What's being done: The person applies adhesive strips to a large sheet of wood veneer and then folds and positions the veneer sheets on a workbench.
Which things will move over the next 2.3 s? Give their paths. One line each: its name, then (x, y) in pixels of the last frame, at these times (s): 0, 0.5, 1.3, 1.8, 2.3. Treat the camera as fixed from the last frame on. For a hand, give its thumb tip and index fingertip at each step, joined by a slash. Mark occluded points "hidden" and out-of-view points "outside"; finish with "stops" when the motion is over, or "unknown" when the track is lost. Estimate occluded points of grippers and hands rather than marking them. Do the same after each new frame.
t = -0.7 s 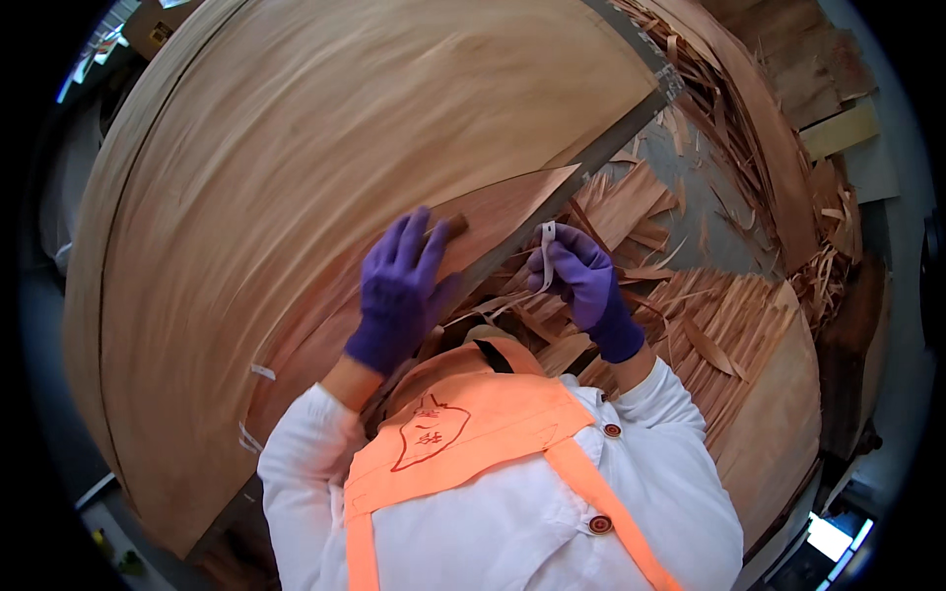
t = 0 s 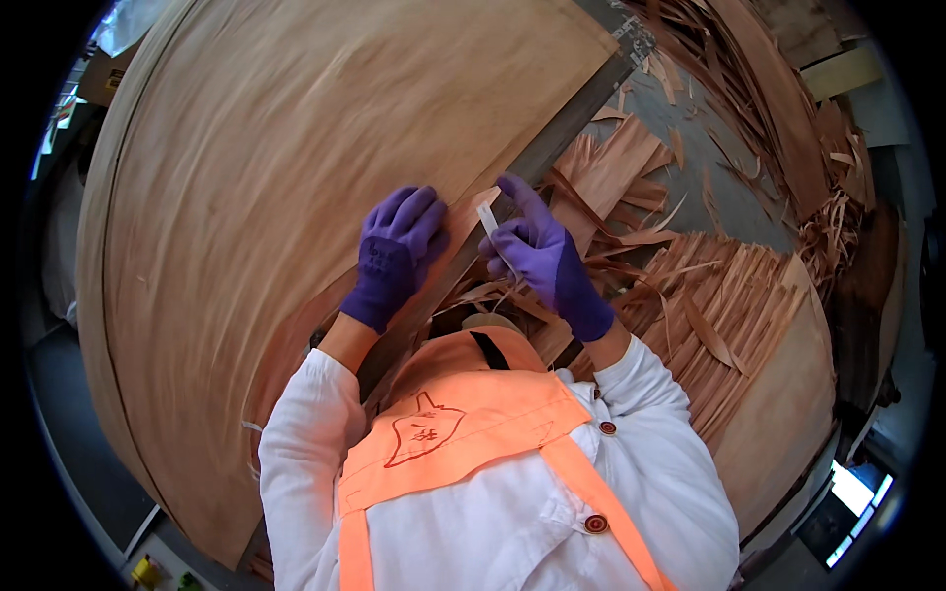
white adhesive tape strip: (494, 233) (481, 205) (508, 237) (557, 281) (423, 269)
left hand: (444, 233)/(441, 208) (450, 224)/(459, 182) (454, 226)/(476, 192) (438, 291)/(440, 262) (398, 290)/(390, 253)
right hand: (502, 237)/(503, 192) (479, 193)/(487, 185) (509, 240)/(508, 246) (553, 271)/(549, 273) (415, 250)/(415, 260)

